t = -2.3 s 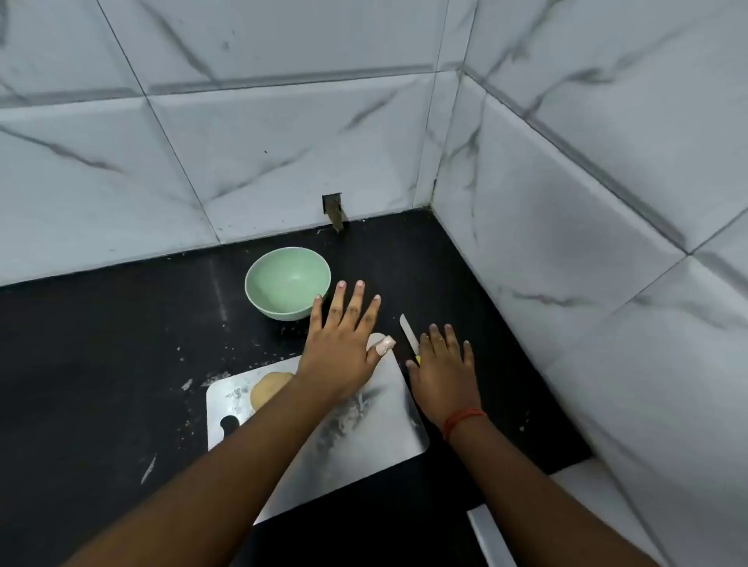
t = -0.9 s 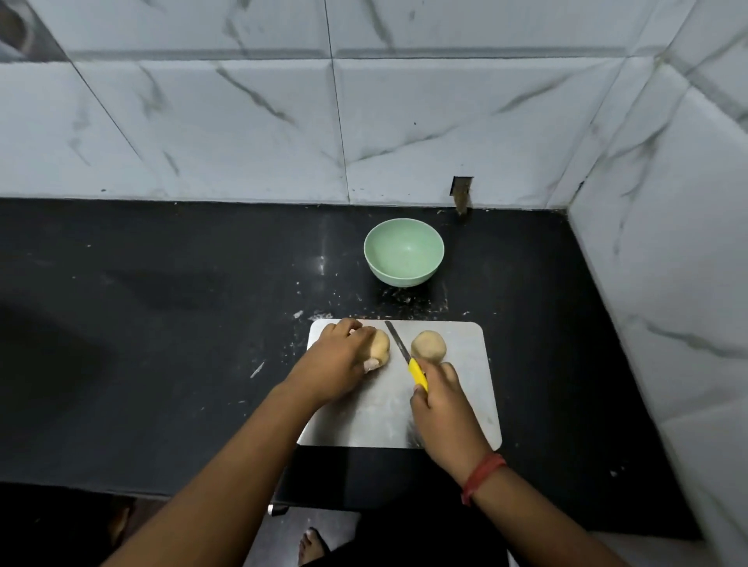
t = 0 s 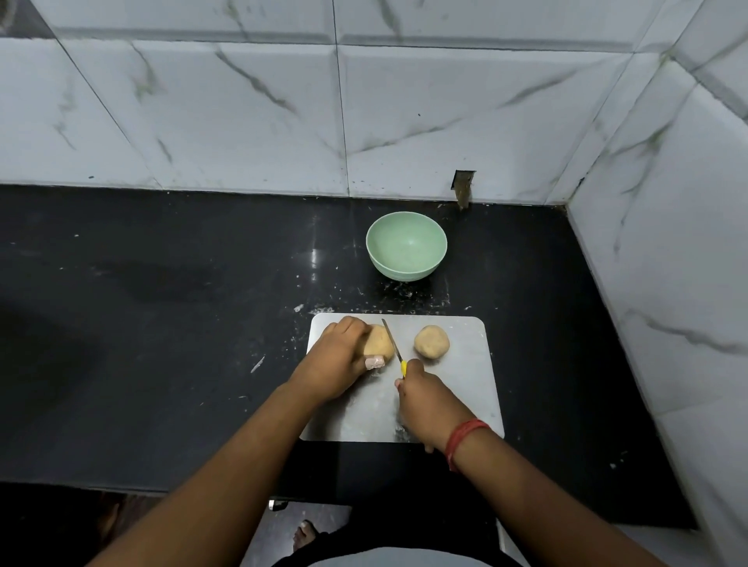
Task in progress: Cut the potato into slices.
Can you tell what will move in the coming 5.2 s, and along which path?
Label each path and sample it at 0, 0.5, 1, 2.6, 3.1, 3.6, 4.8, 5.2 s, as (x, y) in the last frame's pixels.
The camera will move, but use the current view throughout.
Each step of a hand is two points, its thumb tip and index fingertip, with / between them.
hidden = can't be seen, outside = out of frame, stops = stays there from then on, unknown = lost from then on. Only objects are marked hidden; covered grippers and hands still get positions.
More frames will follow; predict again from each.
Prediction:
right hand: (400, 379)/(407, 384) (398, 374)/(406, 381) (405, 385)/(406, 382) (395, 391)/(394, 392) (388, 388)/(388, 390) (400, 394)/(407, 400) (401, 392)/(400, 387) (399, 384)/(398, 368)

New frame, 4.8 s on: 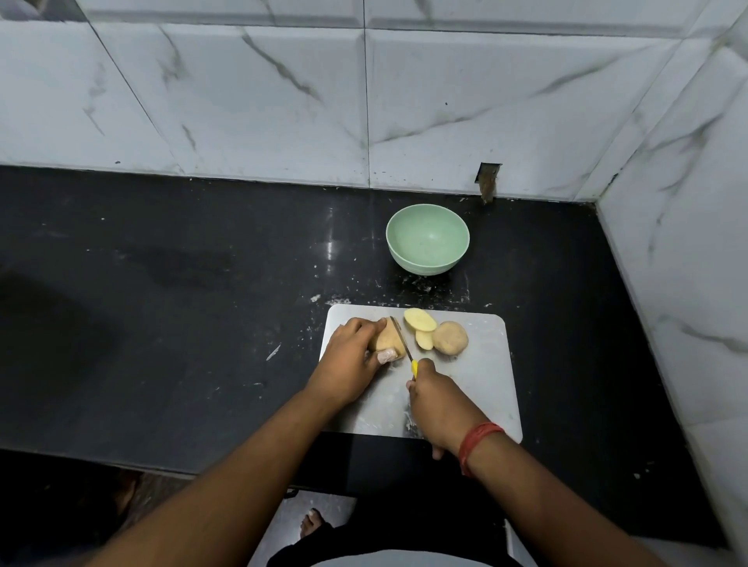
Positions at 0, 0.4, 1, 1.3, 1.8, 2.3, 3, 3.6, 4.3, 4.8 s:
yellow-handled knife: (411, 359) (405, 346) (405, 351) (406, 349) (409, 359) (427, 374) (407, 360) stops
left hand: (390, 350)/(381, 318) (389, 346)/(382, 318) (384, 345)/(383, 321) (384, 346)/(382, 323) (384, 346)/(380, 322) (384, 342)/(379, 319) (386, 344)/(374, 328) (385, 342)/(376, 327) (382, 345)/(376, 330) (379, 349)/(375, 334)
right hand: (417, 388)/(417, 382) (415, 379)/(414, 363) (411, 375)/(415, 364) (409, 373)/(409, 366) (423, 392)/(425, 370) (426, 395)/(432, 399) (417, 388)/(417, 379) (425, 395)/(418, 378) (411, 379)/(411, 374) (406, 399)/(414, 386)

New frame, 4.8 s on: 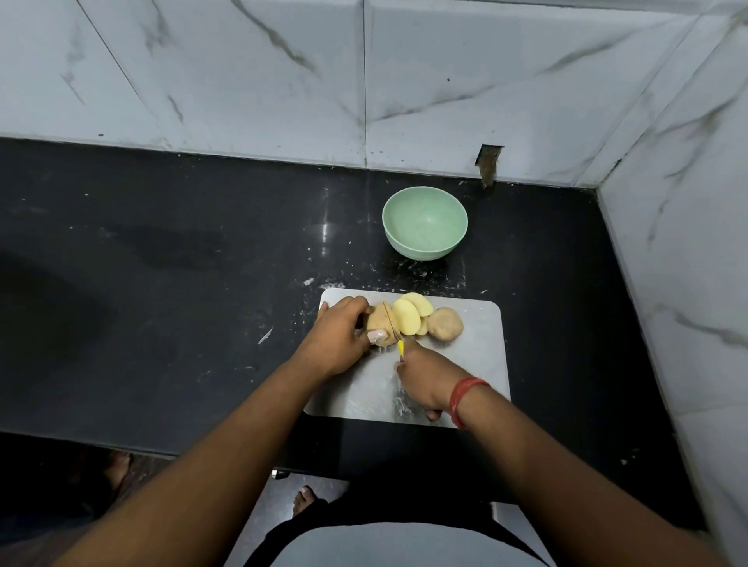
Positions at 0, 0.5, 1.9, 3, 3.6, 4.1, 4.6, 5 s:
yellow-handled knife: (400, 344) (401, 353) (420, 348) (391, 348) (386, 338) (390, 345) (393, 349) (395, 354)
left hand: (373, 335)/(369, 320) (382, 331)/(368, 320) (390, 340)/(368, 313) (371, 327)/(368, 321) (370, 327)/(366, 320) (371, 328)/(365, 324) (385, 342)/(368, 319) (385, 345)/(369, 322)
right hand: (400, 386)/(407, 372) (411, 378)/(410, 371) (416, 365)/(422, 369) (396, 371)/(397, 359) (393, 365)/(394, 352) (396, 371)/(396, 363) (402, 376)/(404, 357) (408, 385)/(413, 362)

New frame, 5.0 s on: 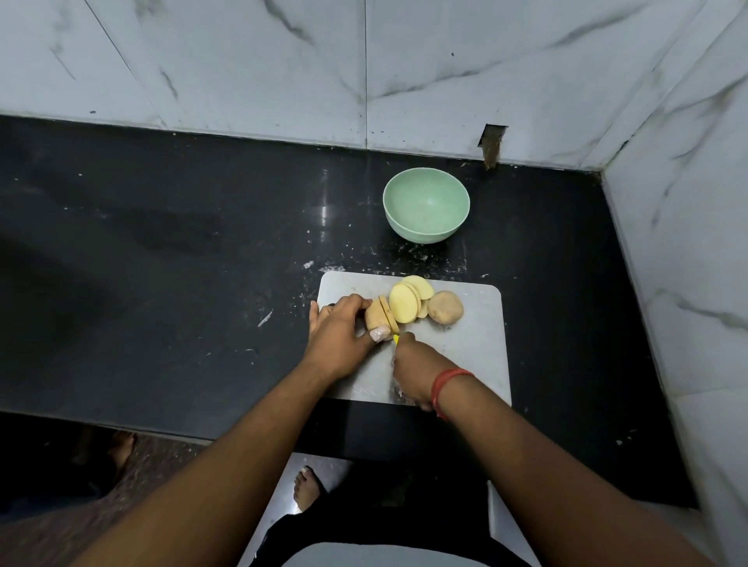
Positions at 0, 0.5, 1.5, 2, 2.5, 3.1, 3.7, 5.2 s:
yellow-handled knife: (395, 337) (426, 375) (400, 346) (399, 342) (400, 339) (404, 350) (406, 351) (419, 367)
left hand: (385, 327)/(369, 305) (383, 324)/(369, 304) (381, 328)/(370, 302) (381, 326)/(370, 303) (387, 327)/(372, 306) (388, 326)/(376, 310) (387, 324)/(381, 295) (380, 349)/(362, 331)
right hand: (408, 367)/(412, 345) (429, 394)/(436, 403) (400, 363)/(406, 366) (406, 365)/(407, 355) (409, 369)/(405, 353) (410, 371)/(410, 365) (406, 371)/(408, 367) (417, 385)/(423, 390)

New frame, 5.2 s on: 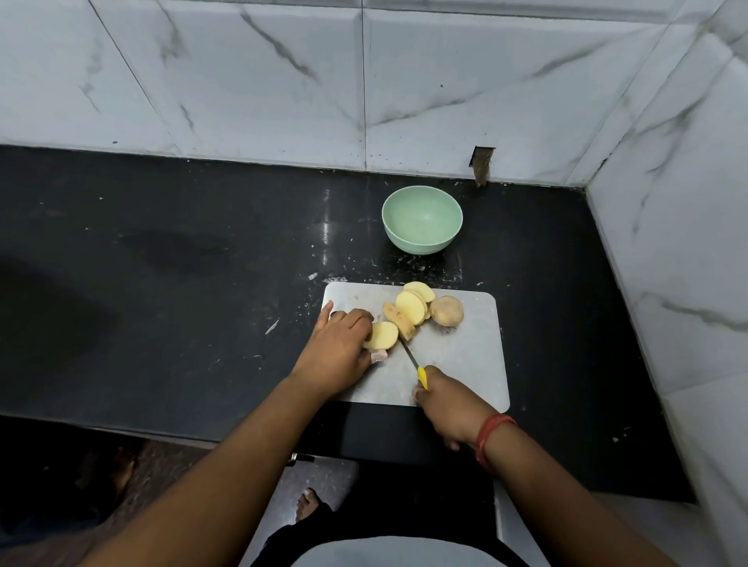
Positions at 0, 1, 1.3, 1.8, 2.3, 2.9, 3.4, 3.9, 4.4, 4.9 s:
yellow-handled knife: (418, 368) (419, 375) (416, 376) (406, 365) (402, 369) (397, 357) (398, 360) (400, 370) (421, 395) (396, 356)
large oval potato: (381, 336) (379, 363) (375, 349) (375, 344) (377, 352) (381, 347) (380, 347) (382, 345) (379, 338) (377, 338)
left hand: (382, 353)/(364, 336) (377, 381)/(376, 366) (379, 382)/(378, 350) (383, 375)/(378, 340) (377, 383)/(374, 351) (375, 370)/(377, 340) (378, 367)/(378, 341) (376, 367)/(378, 342) (380, 360)/(374, 334) (374, 370)/(372, 341)
right hand: (417, 385)/(424, 390) (415, 393)/(423, 401) (413, 395)/(422, 401) (404, 380)/(412, 384) (400, 382)/(407, 388) (414, 394)/(409, 377) (411, 391)/(408, 382) (409, 400)/(407, 392) (424, 420)/(429, 418) (408, 380)/(407, 373)

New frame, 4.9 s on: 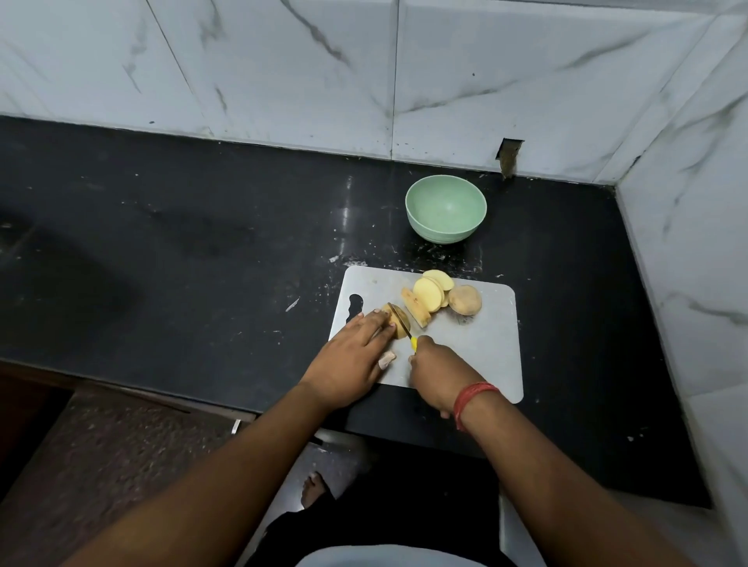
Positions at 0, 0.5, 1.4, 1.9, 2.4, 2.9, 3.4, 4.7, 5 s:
yellow-handled knife: (411, 339) (404, 332) (430, 370) (408, 344) (408, 342) (405, 338) (406, 341) (428, 375) (422, 362)
left hand: (389, 351)/(389, 324) (389, 353)/(386, 325) (391, 355)/(389, 325) (387, 356)/(387, 329) (389, 355)/(388, 327) (390, 356)/(388, 329) (394, 361)/(392, 332) (377, 312)/(409, 304) (383, 313)/(414, 310)
right hand: (422, 362)/(421, 356) (413, 359)/(416, 339) (430, 391)/(437, 392) (414, 365)/(416, 361) (416, 362)/(415, 357) (409, 362)/(413, 350) (414, 362)/(413, 356) (430, 395)/(436, 396) (431, 385)/(429, 381)

